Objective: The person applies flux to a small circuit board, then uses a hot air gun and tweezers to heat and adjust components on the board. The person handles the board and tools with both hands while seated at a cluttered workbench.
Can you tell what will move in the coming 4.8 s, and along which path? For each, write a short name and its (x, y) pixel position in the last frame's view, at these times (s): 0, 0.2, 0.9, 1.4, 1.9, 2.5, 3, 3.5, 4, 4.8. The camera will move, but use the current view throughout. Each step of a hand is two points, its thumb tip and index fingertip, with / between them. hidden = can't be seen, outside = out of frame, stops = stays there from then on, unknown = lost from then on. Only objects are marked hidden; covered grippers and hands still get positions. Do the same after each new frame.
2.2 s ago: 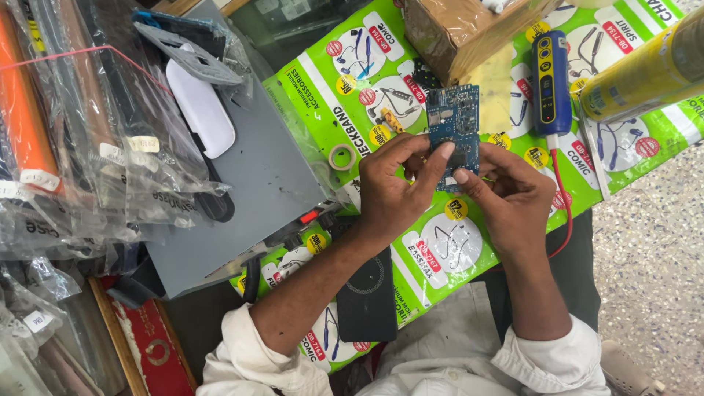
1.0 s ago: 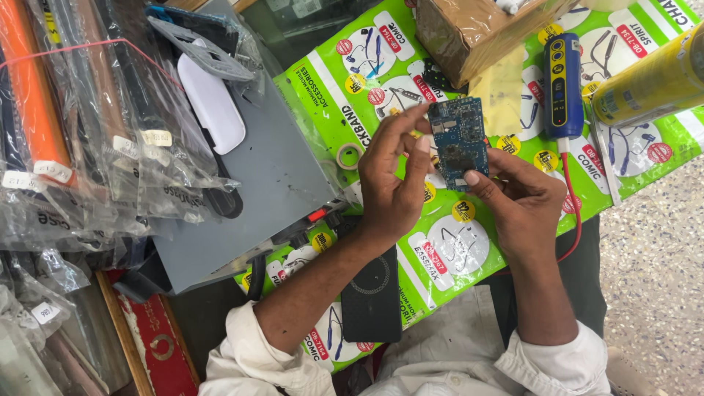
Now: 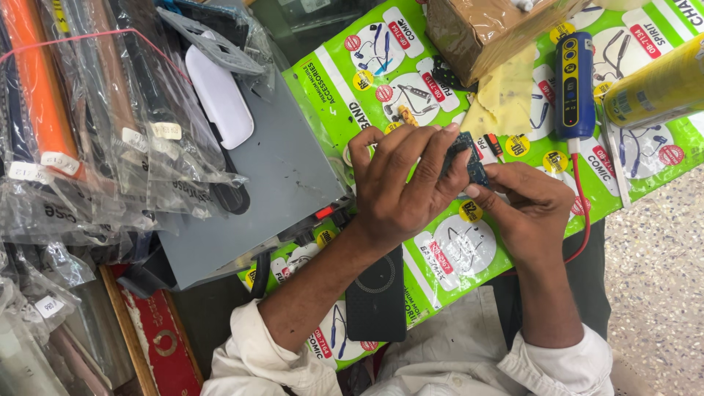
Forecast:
blue circuit board: (466, 165) (480, 166) (496, 216) (535, 225) (539, 238) (530, 290) (587, 290) (633, 240) (660, 244) (668, 272)
left hand: (465, 151)/(453, 124) (477, 154)/(468, 124) (509, 220)/(504, 197) (554, 227)/(551, 202) (557, 232)/(524, 203) (541, 277)/(550, 250) (582, 283)/(602, 251) (587, 259)/(589, 227) (609, 255)/(631, 230) (611, 273)/(655, 248)
right hand: (470, 194)/(481, 172) (483, 199)/(496, 177) (495, 233)/(505, 217) (530, 247)/(544, 225) (531, 260)/(544, 241) (561, 285)/(549, 235) (613, 266)/(614, 236) (695, 263)/outside (695, 263)/outside (659, 254)/(695, 235)

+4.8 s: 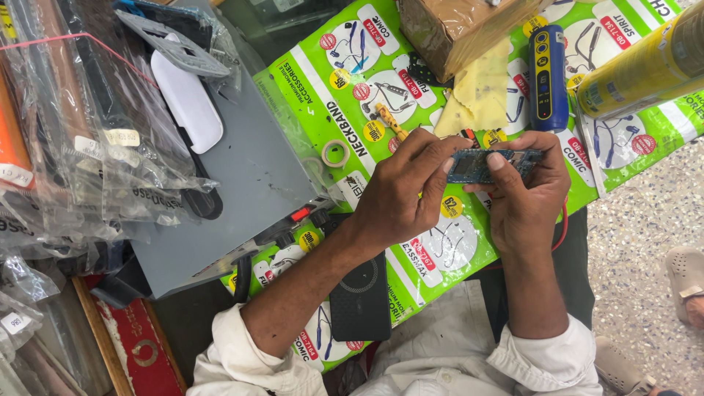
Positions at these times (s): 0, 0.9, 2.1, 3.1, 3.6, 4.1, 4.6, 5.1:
blue circuit board: (489, 166) (428, 139) (396, 112) (371, 119) (363, 119) (358, 85) (354, 93) (357, 87)
left hand: (443, 167)/(463, 141) (387, 137)/(400, 115) (369, 119)/(367, 82) (352, 125)/(339, 94) (343, 124)/(324, 99) (332, 96)/(307, 46) (316, 72)/(342, 31) (338, 66)/(360, 22)
right hand: (494, 159)/(518, 142) (427, 140)/(456, 121) (399, 117)/(427, 96) (384, 134)/(402, 124) (369, 130)/(391, 115) (392, 99)/(396, 71) (378, 107)/(377, 88) (372, 96)/(371, 86)

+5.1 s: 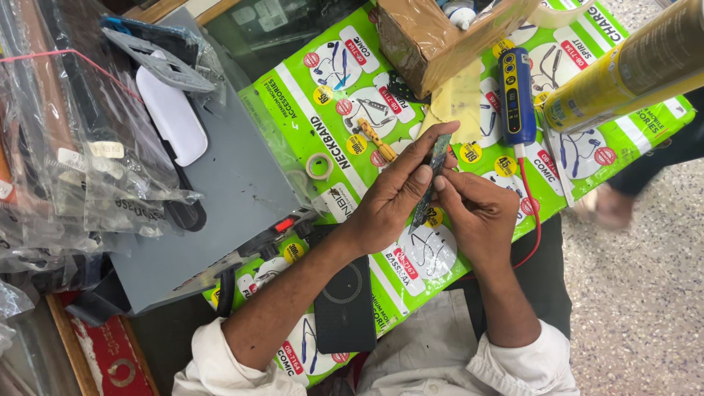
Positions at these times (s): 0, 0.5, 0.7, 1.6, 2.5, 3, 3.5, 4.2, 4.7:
blue circuit board: (431, 179) (447, 174) (450, 165) (443, 188) (442, 201) (455, 195) (452, 195) (447, 199) (458, 199)
left hand: (428, 172)/(445, 126) (451, 174)/(470, 132) (454, 170)/(472, 127) (435, 167)/(458, 132) (448, 197)/(458, 159) (463, 201)/(471, 163) (466, 203)/(473, 169) (457, 201)/(471, 170) (478, 206)/(483, 175)
right hand: (439, 182)/(436, 171) (447, 182)/(449, 167) (447, 177)/(451, 160) (465, 185)/(451, 178) (448, 197)/(438, 189) (462, 200)/(454, 201) (454, 198)/(449, 192) (451, 199)/(444, 189) (456, 198)/(453, 191)

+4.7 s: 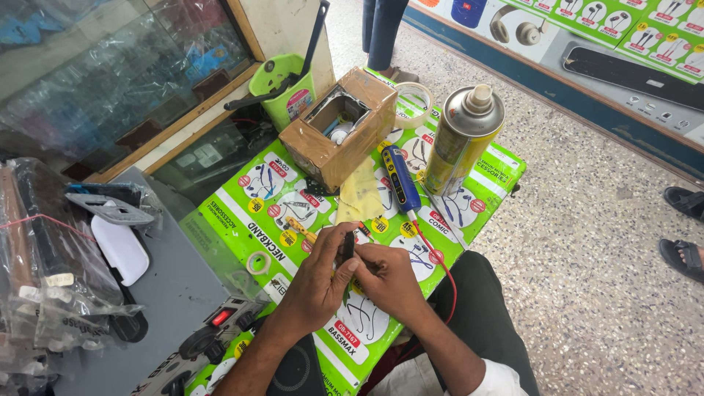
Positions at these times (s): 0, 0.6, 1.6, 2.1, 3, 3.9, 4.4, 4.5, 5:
left hand: (356, 258)/(354, 224) (343, 249)/(349, 218) (349, 252)/(351, 220) (349, 255)/(351, 222) (357, 267)/(354, 231) (322, 255)/(309, 227) (310, 248)/(310, 227) (314, 248)/(316, 227) (318, 251)/(322, 233)
right hand: (352, 259)/(350, 254) (351, 253)/(344, 247) (351, 257)/(344, 248) (354, 260)/(345, 254) (354, 266)/(366, 270) (337, 278)/(338, 238) (336, 280)/(337, 241) (338, 279)/(338, 240) (344, 279)/(341, 243)

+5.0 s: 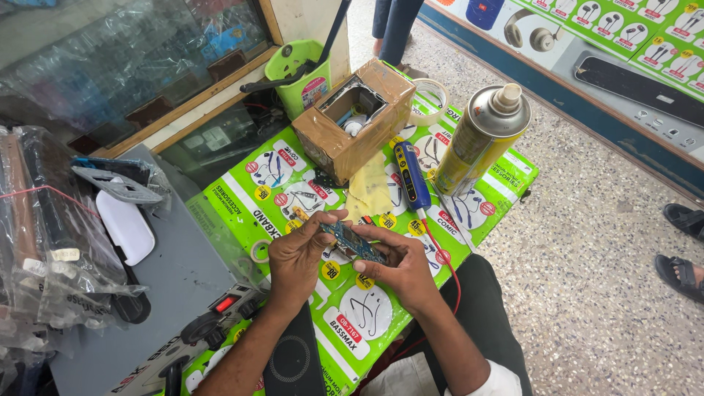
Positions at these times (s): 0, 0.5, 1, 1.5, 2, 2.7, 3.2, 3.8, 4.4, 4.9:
blue circuit board: (354, 243) (352, 243) (351, 237) (345, 235) (342, 210) (312, 204) (320, 187) (323, 189) (325, 191) (325, 195)
left hand: (330, 235)/(335, 217) (332, 238)/(335, 221) (327, 230)/(332, 207) (339, 237)/(330, 210) (328, 219)/(316, 196) (288, 193)/(293, 169) (307, 191)/(292, 154) (307, 205)/(290, 152) (304, 203)/(299, 157) (305, 211)/(296, 161)
right hand: (356, 267)/(354, 229) (357, 267)/(352, 230) (355, 260)/(351, 225) (348, 257)/(346, 219) (401, 203)/(494, 174) (312, 236)/(323, 189) (322, 212)/(330, 168) (316, 213)/(324, 168) (317, 213)/(326, 172) (319, 212)/(325, 179)

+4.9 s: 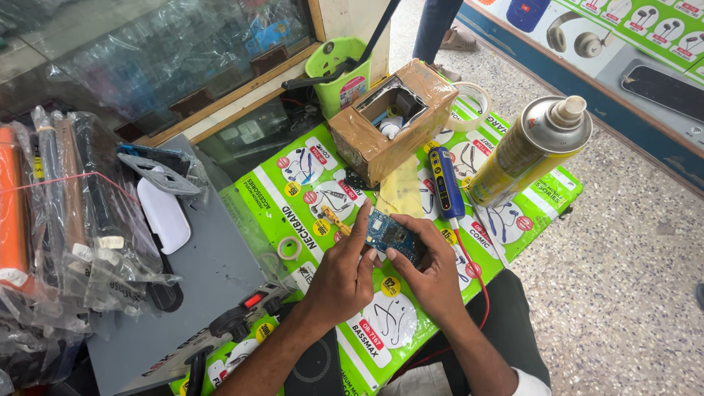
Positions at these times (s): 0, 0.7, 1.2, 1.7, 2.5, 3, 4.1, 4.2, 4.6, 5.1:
blue circuit board: (394, 239) (390, 235) (376, 230) (364, 226) (369, 223) (369, 223) (381, 214) stops
left hand: (371, 253)/(368, 203) (367, 247)/(369, 199) (354, 228)/(357, 186) (342, 224)/(347, 184) (347, 226)/(351, 190) (346, 225)/(350, 189) (356, 219)/(350, 181) (360, 222)/(350, 181) stops
right hand: (385, 255)/(393, 220) (387, 251)/(389, 215) (385, 242)/(383, 210) (368, 256)/(369, 198) (367, 253)/(367, 196) (365, 251)/(365, 194) (380, 230)/(386, 192) (380, 231)/(383, 195) (382, 237)/(374, 215) (391, 234)/(379, 213)

